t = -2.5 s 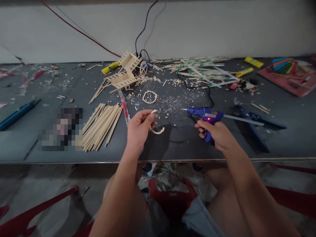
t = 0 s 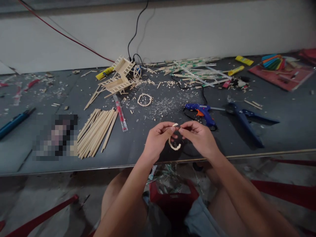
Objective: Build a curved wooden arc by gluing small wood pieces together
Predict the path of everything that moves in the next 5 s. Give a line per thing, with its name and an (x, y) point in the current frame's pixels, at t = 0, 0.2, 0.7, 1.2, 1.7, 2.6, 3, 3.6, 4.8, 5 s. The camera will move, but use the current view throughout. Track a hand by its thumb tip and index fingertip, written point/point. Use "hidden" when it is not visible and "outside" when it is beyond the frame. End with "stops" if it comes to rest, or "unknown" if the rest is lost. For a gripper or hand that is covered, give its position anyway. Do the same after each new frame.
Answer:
left hand: (177, 128)/(176, 126) (177, 129)/(176, 126) (174, 128)/(174, 125) (173, 129)/(173, 126) (173, 129)/(172, 124) (173, 131)/(174, 127) (173, 131)/(174, 127) (168, 125)/(168, 120) (173, 130)/(175, 126) (173, 130)/(175, 126)

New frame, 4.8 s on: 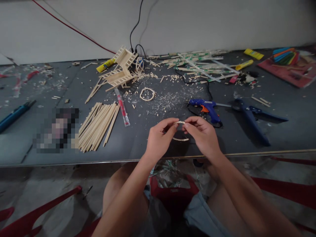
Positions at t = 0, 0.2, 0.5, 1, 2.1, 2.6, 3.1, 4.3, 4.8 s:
curved arc of glued wood pieces: (175, 140) (175, 140) (175, 140) (172, 135) (183, 127) (185, 126) (183, 126) stops
smartphone: (59, 129) (59, 129) (59, 129) (59, 129) (56, 126) hidden hidden (36, 154) (55, 123)
left hand: (177, 126)/(179, 121) (177, 126)/(179, 121) (177, 126)/(179, 121) (173, 120)/(172, 118) (77, 129)/(63, 130) unknown
right hand: (184, 124)/(184, 123) (184, 125)/(184, 124) (184, 125)/(184, 124) (187, 124)/(188, 122) (194, 121)/(194, 119) (197, 118)/(196, 117) (193, 119)/(193, 117) stops

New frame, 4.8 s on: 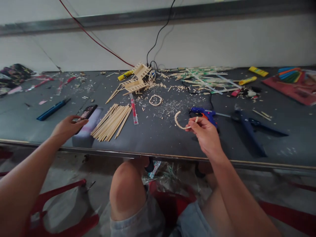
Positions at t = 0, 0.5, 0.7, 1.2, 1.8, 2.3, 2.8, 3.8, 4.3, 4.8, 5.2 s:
blue hot glue gun: (206, 113) (206, 113) (206, 113) (206, 113) (204, 115) (203, 117) (208, 118) (205, 124) (206, 123) (201, 124) (200, 125)
curved arc of glued wood pieces: (180, 127) (177, 128) (177, 127) (175, 123) (171, 131) (170, 129) (170, 130) (171, 132) stops
right hand: (189, 122)/(190, 121) (186, 123)/(186, 122) (186, 122)/(186, 121) (205, 114)/(207, 109) (206, 120)/(207, 119) (202, 127)/(201, 123) (202, 130)/(196, 123) (193, 129)/(193, 129) (194, 129)/(195, 129) (188, 131)/(191, 131) (187, 131)/(191, 131)

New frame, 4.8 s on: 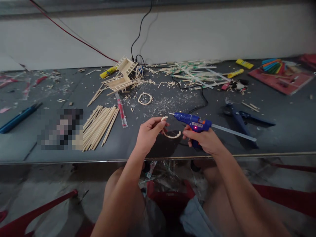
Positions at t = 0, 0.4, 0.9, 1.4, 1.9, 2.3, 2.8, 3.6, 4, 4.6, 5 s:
blue hot glue gun: (195, 122) (194, 124) (199, 123) (199, 123) (199, 124) (199, 124) (198, 120) (199, 112) stops
curved arc of glued wood pieces: (167, 136) (165, 134) (166, 135) (166, 136) (166, 136) (166, 136) (155, 134) (145, 142) stops
left hand: (166, 121)/(166, 120) (165, 121)/(165, 119) (165, 120)/(166, 119) (165, 121)/(166, 119) (165, 121)/(166, 119) (165, 120)/(166, 120) (157, 120)/(157, 119) (147, 126)/(148, 126) stops
right hand: (182, 132)/(185, 131) (181, 131)/(185, 131) (184, 132)/(190, 135) (185, 132)/(191, 136) (185, 132)/(191, 136) (185, 133)/(192, 138) (190, 123)/(191, 128) (166, 131)/(161, 129) (156, 124)/(155, 119) (154, 124)/(153, 124) (155, 125)/(154, 124)

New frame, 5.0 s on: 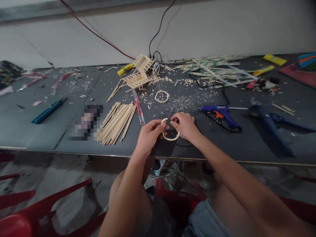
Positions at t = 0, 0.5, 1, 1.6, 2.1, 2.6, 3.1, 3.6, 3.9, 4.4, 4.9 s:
curved arc of glued wood pieces: (166, 138) (168, 137) (182, 140) (195, 141) (197, 141) stops
left hand: (167, 123)/(167, 124) (169, 121)/(169, 122) (184, 123)/(183, 124) (198, 124)/(196, 124) (200, 124)/(198, 124) (198, 124)/(197, 123) (197, 124)/(197, 123) (199, 125)/(197, 123) (200, 127)/(196, 119) (200, 128)/(198, 121) (200, 128)/(199, 122)
right hand: (172, 122)/(171, 122) (176, 123)/(175, 125) (199, 128)/(196, 127) (208, 125)/(202, 122) (208, 127)/(207, 125) (201, 129)/(200, 126) (203, 128)/(202, 126) (205, 126)/(204, 124) (209, 123)/(209, 122) (207, 125)/(207, 124) (207, 126)/(206, 124)

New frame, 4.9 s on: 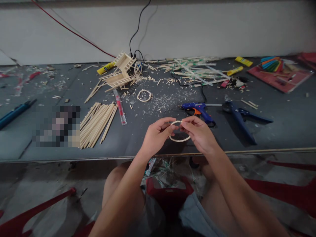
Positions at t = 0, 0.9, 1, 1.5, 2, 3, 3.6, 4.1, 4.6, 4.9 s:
curved arc of glued wood pieces: (174, 140) (174, 140) (173, 139) (168, 130) (168, 130) (171, 137) (172, 138) (172, 138) (171, 130) (170, 127)
left hand: (176, 126)/(176, 120) (176, 126)/(176, 120) (174, 125)/(174, 119) (168, 119)/(165, 115) (166, 118)/(164, 114) (169, 122)/(171, 123) (170, 124)/(171, 124) (170, 124)/(172, 124) (164, 117)/(163, 117) (162, 117)/(162, 116)
right hand: (182, 123)/(183, 122) (182, 123)/(182, 121) (182, 122)/(182, 117) (175, 128)/(176, 122) (175, 127)/(175, 126) (177, 123)/(176, 118) (177, 122)/(176, 121) (177, 122)/(176, 122) (187, 119)/(179, 118) (180, 124)/(179, 121)

